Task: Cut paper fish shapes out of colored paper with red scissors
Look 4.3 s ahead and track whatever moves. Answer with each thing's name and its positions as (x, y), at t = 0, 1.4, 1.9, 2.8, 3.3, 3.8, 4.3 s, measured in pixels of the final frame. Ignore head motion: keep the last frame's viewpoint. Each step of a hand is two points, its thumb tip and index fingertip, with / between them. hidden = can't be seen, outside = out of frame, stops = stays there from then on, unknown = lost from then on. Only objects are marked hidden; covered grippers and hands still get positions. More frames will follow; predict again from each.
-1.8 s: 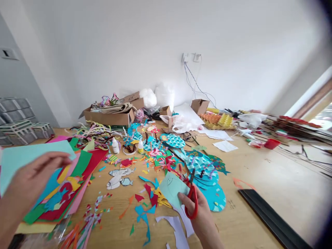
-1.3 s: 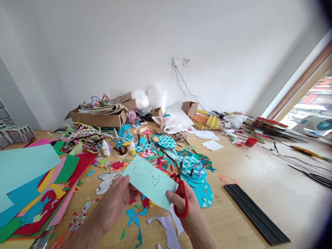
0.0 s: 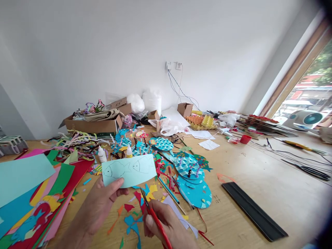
red scissors: (155, 218) (148, 219) (149, 220) (151, 220) (153, 222) (151, 229) (149, 235)
mint paper with fish drawing: (129, 171) (129, 177) (131, 180) (135, 187) (136, 189) (129, 200) (126, 208)
left hand: (127, 177)/(126, 167) (136, 182)/(134, 183) (139, 186)/(137, 178) (139, 191)/(140, 185) (120, 181)/(130, 178) (127, 191)/(123, 193) (129, 197)/(126, 204)
right hand: (140, 214)/(150, 225) (134, 205)/(143, 222) (136, 207)/(145, 224) (137, 206)/(144, 225) (139, 210)/(148, 228) (138, 215)/(139, 232) (134, 223)/(141, 241)

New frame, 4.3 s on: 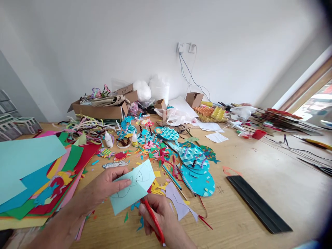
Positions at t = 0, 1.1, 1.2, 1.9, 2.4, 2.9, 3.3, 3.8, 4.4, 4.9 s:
red scissors: (151, 214) (151, 217) (151, 218) (150, 220) (152, 220) (150, 223) (149, 224) (150, 227) stops
mint paper with fish drawing: (131, 189) (128, 198) (128, 198) (128, 201) (126, 204) (130, 204) (129, 205) (128, 212) (129, 218) (131, 220)
left hand: (133, 179)/(130, 186) (136, 188)/(133, 191) (136, 188)/(133, 191) (135, 192)/(134, 195) (135, 192)/(134, 194) (137, 197)/(141, 195) (137, 199)/(142, 195) (138, 204)/(144, 202) (140, 205)/(142, 204) (142, 211)/(148, 209)
right hand: (138, 203)/(144, 218) (134, 207)/(144, 221) (133, 209)/(145, 222) (132, 213)/(142, 224) (138, 212)/(140, 223) (134, 214)/(139, 225) (134, 214)/(143, 226) (135, 215)/(144, 228) (139, 217)/(140, 229) (141, 219)/(145, 228)

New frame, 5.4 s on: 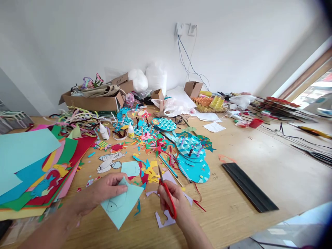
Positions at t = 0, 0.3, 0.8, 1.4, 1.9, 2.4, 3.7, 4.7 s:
red scissors: (167, 194) (155, 182) (175, 164) (181, 162) (207, 184) (218, 182) (170, 182) (172, 180)
mint paper with fish drawing: (122, 203) (136, 188) (158, 163) (169, 159) (200, 186) (208, 186) stops
mint paper with fish drawing: (130, 168) (130, 168) (131, 169) (129, 169) (125, 166) (127, 169) (144, 216) (144, 216)
left hand: (132, 187)/(127, 191) (139, 177)/(133, 182) (123, 172)/(129, 165) (133, 167)/(133, 165) (123, 164)/(126, 156) (126, 169)/(128, 160) (130, 198)/(141, 191) (165, 181)/(167, 178)
right hand: (156, 185)/(159, 196) (143, 188)/(147, 181) (165, 166)/(166, 160) (171, 162)/(173, 158) (202, 185)/(203, 186) (211, 178)/(216, 185) (175, 182)/(171, 180) (174, 180)/(171, 178)

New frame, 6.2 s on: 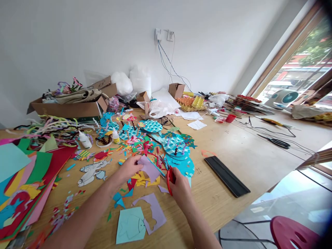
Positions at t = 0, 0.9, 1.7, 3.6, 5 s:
red scissors: (169, 179) (162, 185) (142, 171) (161, 209) (161, 207)
lilac paper scrap: (149, 168) (126, 175) (134, 180) (68, 193) (98, 209)
lilac paper scrap with curved cutout: (155, 212) (160, 191) (146, 192) (72, 209) (104, 232)
left hand: (144, 167)/(148, 166) (128, 171)/(128, 164) (142, 171)/(142, 176) (77, 188)/(81, 178) (108, 201)/(111, 195)
right hand: (167, 179)/(167, 179) (162, 185)/(164, 187) (144, 174)/(145, 170) (176, 204)/(171, 209) (143, 159)/(144, 156)

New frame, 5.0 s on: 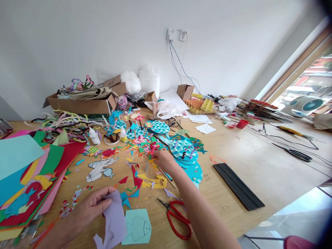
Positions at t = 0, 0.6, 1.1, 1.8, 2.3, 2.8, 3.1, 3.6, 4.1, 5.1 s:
mint paper with fish drawing: (196, 186) (196, 186) (196, 186) (196, 186) (196, 186) (196, 186) (196, 186) (196, 186) (196, 186) (183, 192)
lilac paper scrap: (114, 213) (115, 213) (117, 204) (113, 205) (121, 188) (124, 191) (124, 195) (201, 190) (216, 194) (218, 198)
lilac paper scrap with curved cutout: (110, 232) (111, 231) (116, 220) (112, 223) (125, 199) (132, 205) (131, 213) (206, 203) (219, 208) (223, 211)
yellow paper scrap: (145, 178) (145, 178) (145, 178) (143, 179) (128, 182) (122, 198) (122, 202) (198, 187) (210, 190) (216, 196)
left hand: (115, 201)/(118, 194) (114, 199)/(118, 194) (113, 193)/(111, 192) (112, 194)/(111, 195) (121, 183)/(117, 180) (118, 190)/(119, 187) (123, 197)/(121, 199) (126, 202)/(123, 205) (127, 205)/(123, 208) (125, 197)/(132, 195)
right hand: (150, 160)/(150, 157) (163, 160)/(160, 160) (168, 175)/(164, 173) (141, 174)/(142, 169) (135, 181)/(136, 182) (134, 195)/(128, 185) (131, 201)/(128, 201) (203, 189)/(201, 193) (221, 195)/(219, 192) (184, 191)/(194, 199)

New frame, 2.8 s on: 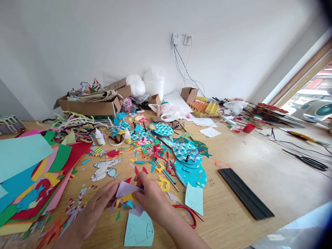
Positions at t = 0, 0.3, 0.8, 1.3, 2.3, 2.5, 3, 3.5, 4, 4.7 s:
red scissors: (183, 213) (183, 213) (183, 213) (183, 213) (183, 213) (183, 213) (180, 221) (179, 215) (168, 172) (164, 175)
mint paper with fish drawing: (194, 198) (194, 198) (194, 198) (194, 198) (185, 195) (155, 202) (136, 185) (132, 173) (140, 174) (128, 159)
lilac paper scrap: (129, 192) (128, 196) (206, 195) (221, 200) (224, 203) stops
lilac paper scrap with curved cutout: (136, 206) (135, 214) (210, 209) (224, 215) (228, 217) stops
yellow paper scrap: (126, 199) (126, 202) (202, 192) (215, 195) (221, 201) (223, 204) stops
left hand: (122, 190)/(123, 187) (126, 197)/(125, 200) (129, 203)/(127, 206) (131, 206)/(127, 209) (129, 197)/(135, 196) (147, 209)/(152, 199) (137, 185)/(133, 189) (133, 173)/(132, 172) (142, 175)/(142, 172) (141, 161)/(140, 159)
right hand: (137, 197)/(132, 186) (134, 202)/(131, 202) (208, 194)/(206, 198) (227, 201)/(225, 198) (188, 194)/(198, 204) (160, 202)/(170, 208) (187, 224)/(182, 220) (183, 223)/(183, 222) (153, 174)/(159, 171) (151, 171)/(155, 170)

